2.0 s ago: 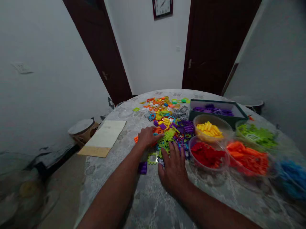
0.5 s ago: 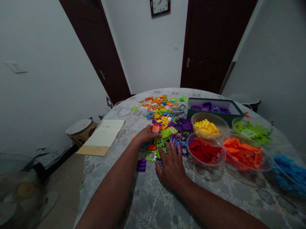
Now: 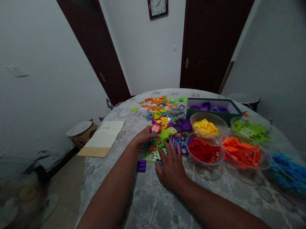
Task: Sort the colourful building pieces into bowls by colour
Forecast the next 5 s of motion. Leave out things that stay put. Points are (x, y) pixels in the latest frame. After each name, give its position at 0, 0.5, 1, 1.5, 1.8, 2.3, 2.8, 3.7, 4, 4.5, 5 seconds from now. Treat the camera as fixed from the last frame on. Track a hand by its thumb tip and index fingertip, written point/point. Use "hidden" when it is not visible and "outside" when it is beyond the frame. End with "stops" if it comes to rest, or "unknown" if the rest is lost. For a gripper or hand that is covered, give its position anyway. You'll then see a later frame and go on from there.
red gear piece: hidden (155, 130) (156, 130) (157, 129) (154, 130) (139, 128) (143, 133) (163, 144) (163, 145) (163, 147) (198, 144)
blue toothed piece: hidden hidden hidden hidden hidden hidden (147, 156) (152, 167) (153, 167) (153, 171) (154, 170)
lime green gear piece: hidden hidden hidden hidden hidden (145, 137) (148, 143) (157, 155) (157, 154) (159, 150) (160, 151)
left hand: (160, 135)/(157, 130) (164, 139)/(157, 125) (164, 143)/(157, 124) (165, 138)/(158, 125) (160, 134)/(156, 128) (146, 128)/(139, 125) (148, 133)/(145, 131) (161, 144)/(162, 137) (161, 143)/(163, 140) (161, 140)/(161, 145) (163, 142)/(162, 143)
right hand: (155, 162)/(159, 149) (155, 162)/(159, 150) (156, 162)/(159, 149) (156, 163)/(159, 148) (157, 163)/(158, 148) (161, 158)/(156, 151) (162, 154)/(159, 145) (168, 153)/(167, 147) (169, 153)/(167, 147) (171, 155)/(165, 150) (207, 137)/(204, 137)

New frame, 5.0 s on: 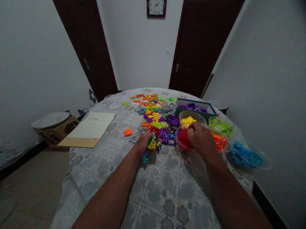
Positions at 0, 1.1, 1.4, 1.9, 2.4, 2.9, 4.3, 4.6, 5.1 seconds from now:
yellow ridged piece: (151, 146) (148, 140) (147, 138) hidden hidden hidden (163, 146) (163, 149) (168, 147)
blue toothed piece: (146, 157) (149, 157) (145, 149) (152, 145) (245, 142) hidden hidden hidden hidden
lime green gear piece: (153, 141) (153, 139) (145, 136) (152, 136) (155, 137) (162, 138) (223, 126) hidden hidden
blue square piece: hidden hidden hidden hidden (157, 137) (163, 137) (161, 138) (165, 142) (188, 140)
left hand: (156, 132)/(154, 134) (154, 130)/(154, 134) (146, 127)/(150, 133) (148, 128)/(152, 131) (155, 139)/(156, 127) (164, 140)/(161, 132) (164, 137)/(161, 136) (167, 142)/(163, 140) (169, 147)/(167, 144)
right hand: (192, 129)/(189, 129) (183, 131)/(181, 130) (147, 166)/(144, 155) (158, 149)/(153, 143) (253, 141)/(250, 136) (242, 144)/(237, 140) (229, 121)/(231, 117) (189, 136)/(185, 130) (194, 141)/(190, 136)

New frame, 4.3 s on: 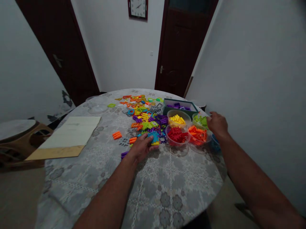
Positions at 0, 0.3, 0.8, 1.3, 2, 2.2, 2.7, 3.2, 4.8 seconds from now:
yellow ridged piece: (155, 144) (156, 147) (161, 144) (160, 142) (162, 145) (168, 138) (178, 120) hidden hidden
blue square piece: (153, 137) (157, 140) (178, 135) (218, 137) hidden hidden hidden hidden hidden
orange ridged piece: (117, 135) (117, 135) (117, 135) (117, 135) (117, 135) (117, 135) (117, 135) (119, 134) (134, 142)
lime green window piece: hidden hidden hidden hidden hidden hidden (147, 143) (147, 143) (146, 153)
left hand: (156, 136)/(152, 135) (159, 139)/(155, 139) (161, 144)/(159, 142) (160, 142)/(158, 138) (162, 144)/(160, 138) (160, 140)/(158, 138) (135, 127)/(134, 129) (122, 134)/(114, 129) (133, 129)/(134, 130)
right hand: (208, 117)/(209, 113) (178, 132)/(174, 127) (183, 136)/(179, 132) (223, 133)/(222, 130) (163, 149)/(161, 141) (163, 143)/(162, 139) (160, 127)/(159, 120) (149, 130)/(154, 124) (148, 131)/(143, 128)

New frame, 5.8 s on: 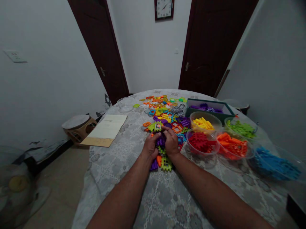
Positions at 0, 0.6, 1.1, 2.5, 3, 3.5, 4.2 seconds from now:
lime green square with picture sticker: (156, 127) (154, 128) hidden (203, 108) stops
light blue square frame piece: hidden hidden hidden (164, 144) (165, 148) (176, 144) (260, 152)
purple ridged pieces: (161, 141) (160, 140) (159, 139) (149, 134) stops
left hand: (163, 134)/(160, 130) (164, 135)/(160, 134) (160, 133)/(156, 129) (150, 129)/(148, 125) (152, 130)/(149, 127) (150, 129)/(148, 125) (153, 129)/(150, 126)
right hand: (165, 131)/(161, 128) (161, 133)/(156, 129) (168, 129)/(163, 125) (190, 118)/(185, 116) (165, 147)/(164, 140) (180, 147)/(176, 137) (272, 144)/(270, 137)

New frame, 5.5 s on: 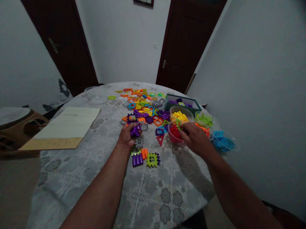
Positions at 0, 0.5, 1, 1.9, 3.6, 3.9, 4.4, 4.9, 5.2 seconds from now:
lime green square with picture sticker: (181, 104) (181, 104) (181, 104) (181, 104) (181, 104) (181, 104) (181, 104) (200, 106) (204, 115)
lime green lattice piece: (178, 125) (203, 118) hidden hidden hidden hidden hidden hidden hidden
dark purple square frame piece: (132, 118) (132, 118) (132, 117) (136, 120) (183, 99) (179, 100) hidden hidden hidden
purple ridged pieces: (136, 131) (136, 130) (136, 131) (139, 133) (141, 134) (140, 135) (139, 136) (142, 136) (143, 135)
grey square frame piece: (139, 142) (139, 142) (139, 142) (160, 105) hidden hidden hidden hidden hidden
left hand: (138, 125)/(133, 121) (138, 124)/(133, 120) (137, 123)/(132, 122) (141, 126)/(137, 122) (145, 128)/(142, 124) (145, 128)/(141, 126) (144, 130)/(140, 127) (148, 130)/(144, 126) (148, 129)/(144, 125)
right hand: (181, 131)/(180, 130) (209, 115)/(208, 112) (152, 157)/(144, 145) (164, 107)/(161, 105) (187, 98)/(186, 98) (181, 99)/(182, 99) (179, 102)/(180, 101) (204, 105)/(201, 106) (211, 114)/(208, 114)

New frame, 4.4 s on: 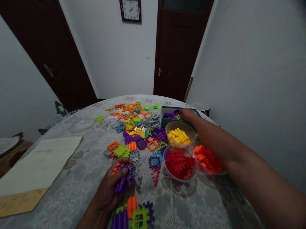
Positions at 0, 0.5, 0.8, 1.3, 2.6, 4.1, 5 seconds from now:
lime green square with picture sticker: (178, 117) (202, 120) (210, 132) hidden hidden hidden hidden
purple ridged pieces: (123, 181) (127, 180) (129, 177) (129, 182) (129, 178) (130, 177) (127, 179)
orange ridged piece: (116, 169) (120, 168) (121, 166) (122, 168) (119, 168) (122, 167) (118, 168)
left hand: (130, 169)/(127, 162) (134, 171)/(131, 160) (135, 170)/(131, 159) (135, 171)/(133, 160) (131, 169)/(129, 161) (134, 169)/(131, 160) (130, 165)/(129, 159)
right hand: (177, 115)/(179, 113) (208, 119)/(205, 119) (219, 130)/(214, 130) (163, 176)/(157, 165) (157, 119)/(152, 114) (147, 174)/(139, 169) (128, 192)/(125, 173)

